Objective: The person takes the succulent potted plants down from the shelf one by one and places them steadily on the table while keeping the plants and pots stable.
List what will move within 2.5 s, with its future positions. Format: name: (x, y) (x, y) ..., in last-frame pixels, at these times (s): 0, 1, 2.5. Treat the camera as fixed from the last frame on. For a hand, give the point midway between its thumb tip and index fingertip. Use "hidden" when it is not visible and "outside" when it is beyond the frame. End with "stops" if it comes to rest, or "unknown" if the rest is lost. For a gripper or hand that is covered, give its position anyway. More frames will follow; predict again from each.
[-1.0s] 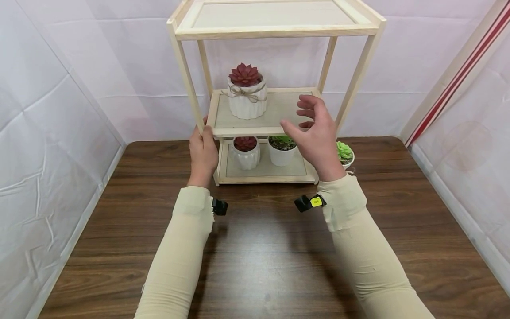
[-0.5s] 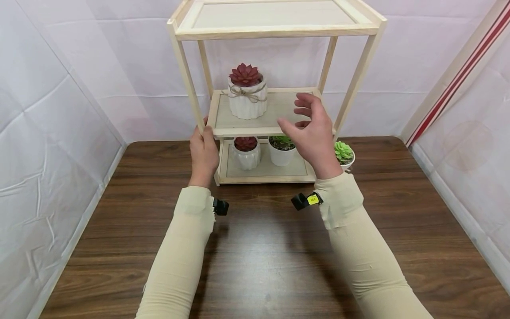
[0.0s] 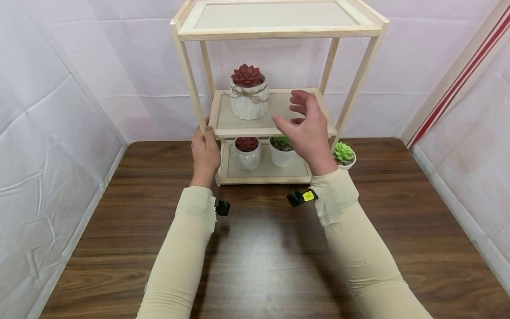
right hand: (283, 105) (274, 101) (268, 96)

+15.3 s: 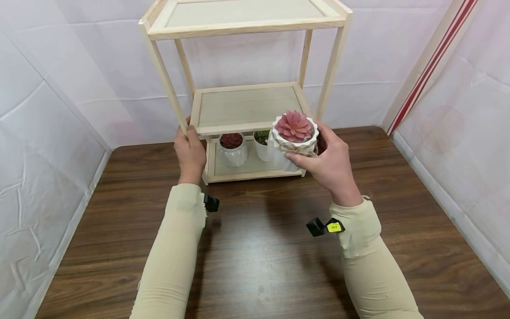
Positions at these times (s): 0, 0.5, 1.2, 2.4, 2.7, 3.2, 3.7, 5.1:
pink succulent in white ribbed pot with twine bow: (292, 143) (298, 145) (309, 147) (321, 150) (324, 151) (328, 153) (332, 153) (334, 160)
right hand: (296, 139) (301, 141) (311, 143) (324, 147) (326, 148) (330, 149) (333, 150) (337, 158)

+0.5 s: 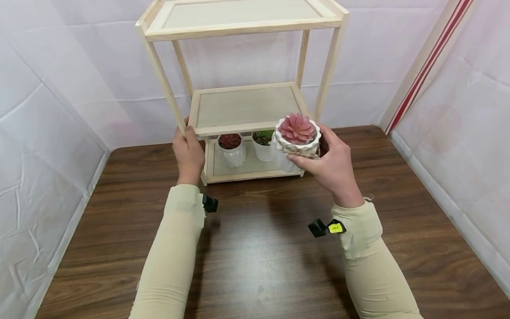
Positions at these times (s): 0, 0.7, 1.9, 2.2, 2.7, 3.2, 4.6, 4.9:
pink succulent in white ribbed pot with twine bow: (296, 144) (307, 147) (319, 150) (322, 151) (326, 152) (330, 153) (333, 160) (331, 162)
right hand: (299, 141) (309, 143) (322, 147) (324, 148) (328, 149) (331, 150) (335, 157) (334, 160)

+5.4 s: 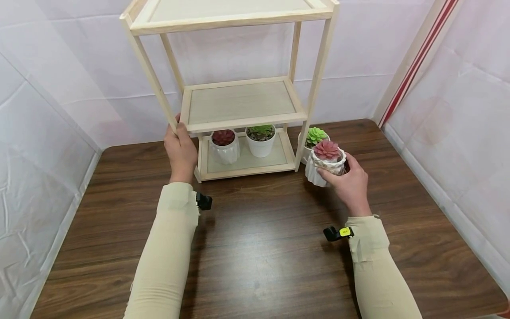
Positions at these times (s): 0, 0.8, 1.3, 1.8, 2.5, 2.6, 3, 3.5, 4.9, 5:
pink succulent in white ribbed pot with twine bow: (325, 164) (325, 169) (322, 173) (323, 178) (325, 177) (325, 177) (324, 177) (322, 177) (318, 174) (318, 174)
right hand: (328, 161) (327, 166) (326, 169) (327, 174) (326, 173) (326, 173) (325, 173) (328, 171) (334, 147) (333, 146)

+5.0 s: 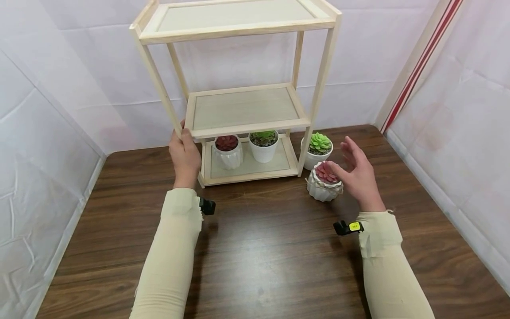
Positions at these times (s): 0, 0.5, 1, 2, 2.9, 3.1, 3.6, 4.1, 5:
right hand: (336, 151) (333, 142) (330, 135) (322, 119) (310, 112) (309, 110) (303, 107) stops

